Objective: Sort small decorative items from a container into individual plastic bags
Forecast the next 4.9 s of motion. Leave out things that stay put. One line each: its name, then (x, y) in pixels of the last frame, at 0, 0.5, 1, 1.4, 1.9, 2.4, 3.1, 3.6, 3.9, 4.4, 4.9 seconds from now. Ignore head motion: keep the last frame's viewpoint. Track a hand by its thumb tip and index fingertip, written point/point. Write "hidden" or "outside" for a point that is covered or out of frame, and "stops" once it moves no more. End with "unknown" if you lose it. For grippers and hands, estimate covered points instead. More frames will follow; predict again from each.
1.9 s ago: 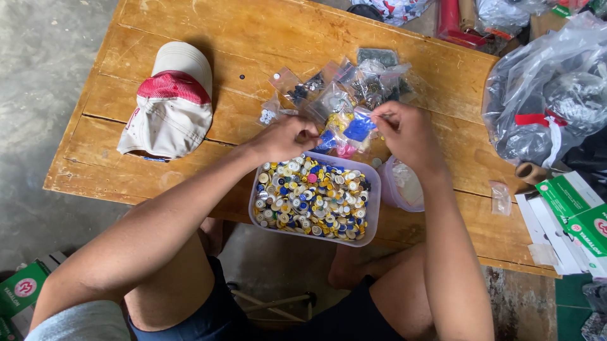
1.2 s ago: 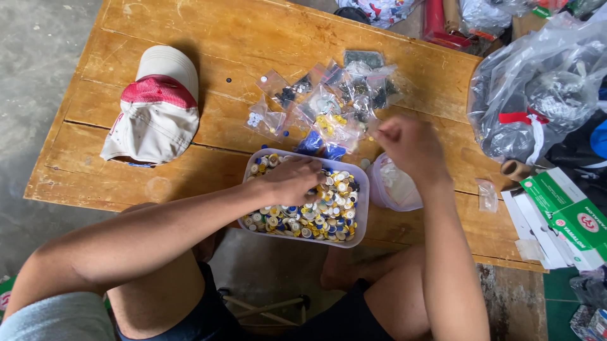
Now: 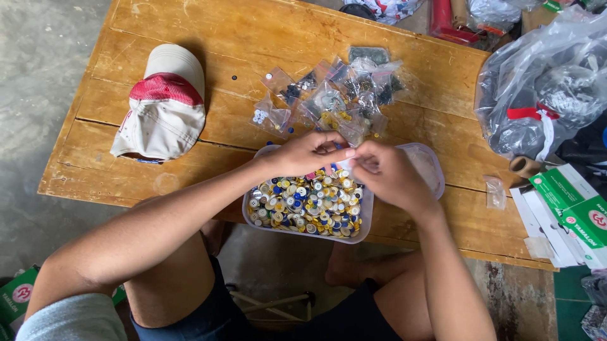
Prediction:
small clear bag with white pieces: (344, 160) (336, 153) (343, 150) (340, 154) (301, 121) (307, 124) hidden hidden hidden hidden hidden
small clear zip bag: hidden hidden hidden hidden hidden hidden hidden (341, 147) (338, 141) (335, 158) (319, 152)
left hand: (351, 154)/(350, 154) (327, 147)/(335, 141) (326, 155)/(329, 145) (329, 157)/(331, 149) (298, 119)/(300, 110) (302, 130)/(305, 108) (304, 127)/(307, 120) (339, 155)/(340, 143) (333, 141)/(336, 138) (334, 139)/(332, 145) (331, 130)/(345, 128)
right hand: (349, 166)/(347, 163) (352, 157)/(350, 140) (360, 142)/(360, 133) (355, 143)/(357, 133) (401, 148)/(408, 144) (401, 176)/(400, 172) (406, 175)/(410, 168) (347, 143)/(353, 142) (344, 131)/(350, 129) (345, 144)/(340, 133) (338, 133)/(336, 132)

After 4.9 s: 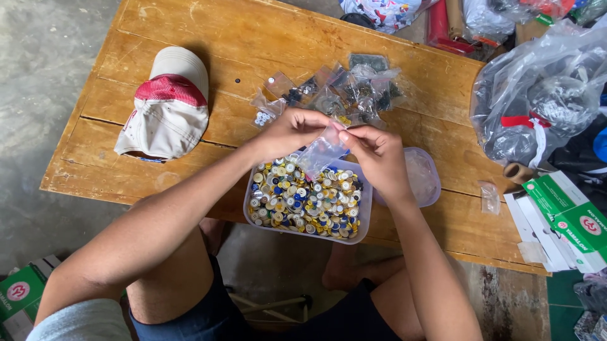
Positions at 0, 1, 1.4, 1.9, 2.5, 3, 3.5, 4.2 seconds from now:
small clear zip bag: (321, 152) (314, 156) (319, 154) (323, 156) (325, 138) (309, 149) (312, 159) (324, 162)
small pale button: hidden hidden hidden hidden hidden hidden (329, 177) (336, 155)
left hand: (333, 130)/(346, 129) (332, 137)/(328, 157) (328, 143)/(325, 157) (334, 143)/(331, 161) (328, 137)/(323, 148) (323, 166)/(322, 150) (321, 180)/(319, 161) (331, 182)/(335, 165)
right hand: (340, 134)/(337, 133) (328, 157)/(328, 148) (332, 158)/(328, 152) (332, 168)/(322, 153) (344, 159)/(345, 134) (316, 204)/(315, 191) (331, 181)/(325, 174) (339, 158)/(331, 147)

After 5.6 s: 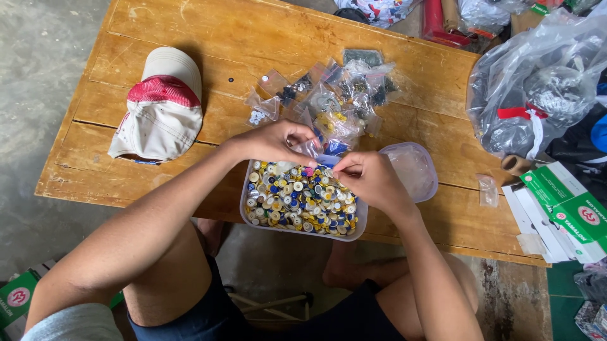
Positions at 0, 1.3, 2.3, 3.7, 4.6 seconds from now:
small clear zip bag: (305, 147) (305, 142) (289, 144) (284, 139) (294, 138)
small white button: hidden (308, 175) hidden hidden (309, 152)
left hand: (317, 168)/(319, 150) (316, 115)/(318, 135) (294, 123)/(301, 138) (295, 127)/(304, 119) (312, 156)/(316, 145)
right hand: (339, 176)/(333, 169) (311, 190)/(308, 174) (317, 191)/(313, 189) (285, 207)/(278, 193) (316, 160)/(314, 150)

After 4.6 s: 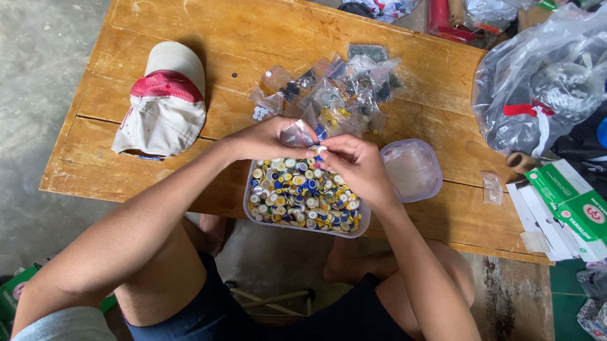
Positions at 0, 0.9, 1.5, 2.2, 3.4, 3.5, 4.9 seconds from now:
small clear zip bag: (299, 134) (300, 131) (300, 130) (301, 132) (305, 141) (302, 149) (298, 129)
small white button: (322, 150) (330, 149) (331, 153) (329, 155) (338, 137) (331, 140) hidden
left hand: (317, 152)/(320, 142) (314, 148)/(322, 141) (316, 146)/(325, 141) (316, 144)/(322, 143) (320, 118)/(327, 139) (325, 125)/(324, 146) (317, 127)/(315, 128)
right hand: (321, 157)/(319, 146) (332, 154)/(330, 143) (329, 157)/(326, 148) (332, 159)/(328, 151) (342, 141)/(344, 132) (337, 143)/(337, 135) (305, 185)/(301, 180)

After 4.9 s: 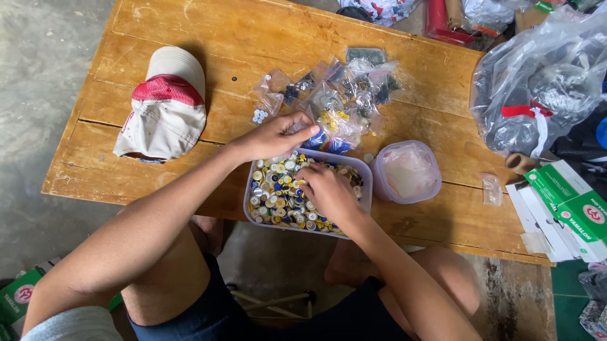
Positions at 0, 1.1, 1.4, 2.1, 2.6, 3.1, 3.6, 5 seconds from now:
small clear zip bag: (296, 131) (298, 140) (298, 138) (307, 146) (315, 146) (322, 149) (299, 150) (301, 161)
left hand: (315, 128)/(313, 129) (316, 153)/(321, 149) (317, 152)/(325, 144) (320, 170)/(337, 131) (319, 167)/(326, 160) (321, 165)/(329, 145) (293, 162)/(304, 151) (292, 165)/(296, 161)
right hand: (303, 186)/(300, 181) (321, 162)/(321, 153) (327, 156)/(323, 147) (319, 160)/(312, 149) (339, 147)/(336, 144) (340, 143)/(339, 135) (323, 180)/(319, 170) (311, 172)/(310, 165)

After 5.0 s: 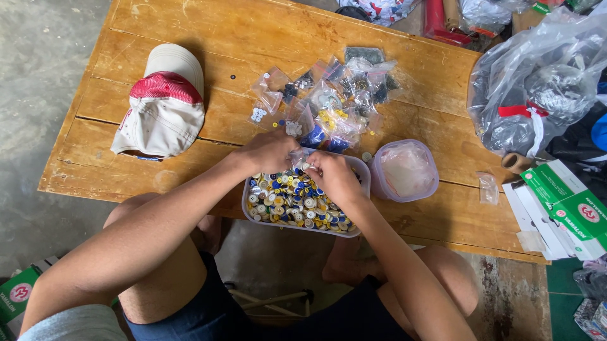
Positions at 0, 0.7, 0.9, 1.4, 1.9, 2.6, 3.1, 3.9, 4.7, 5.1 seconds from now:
small clear zip bag: (301, 159) (301, 155) (301, 155) (299, 153) (308, 142) (306, 131) (308, 126) (314, 148) (312, 141) (314, 153)
round ivory button: hidden hidden (312, 165) (317, 158) (322, 150) (324, 141) (332, 142) (325, 144) hidden hidden
left hand: (291, 163)/(295, 160) (296, 165)/(302, 153) (294, 165)/(302, 154) (294, 165)/(301, 155) (309, 157)/(318, 147) (316, 146)/(316, 141) (326, 142)/(325, 141) (329, 165)/(331, 151) (329, 155)/(322, 136) (324, 164)/(319, 149)
right hand: (310, 171)/(309, 164) (324, 169)/(325, 166) (316, 172)/(313, 169) (317, 166)/(315, 163) (329, 154)/(325, 150) (334, 144)/(331, 131) (336, 144)/(335, 132) (330, 147)/(328, 136) (329, 184)/(332, 181) (333, 180)/(326, 169)

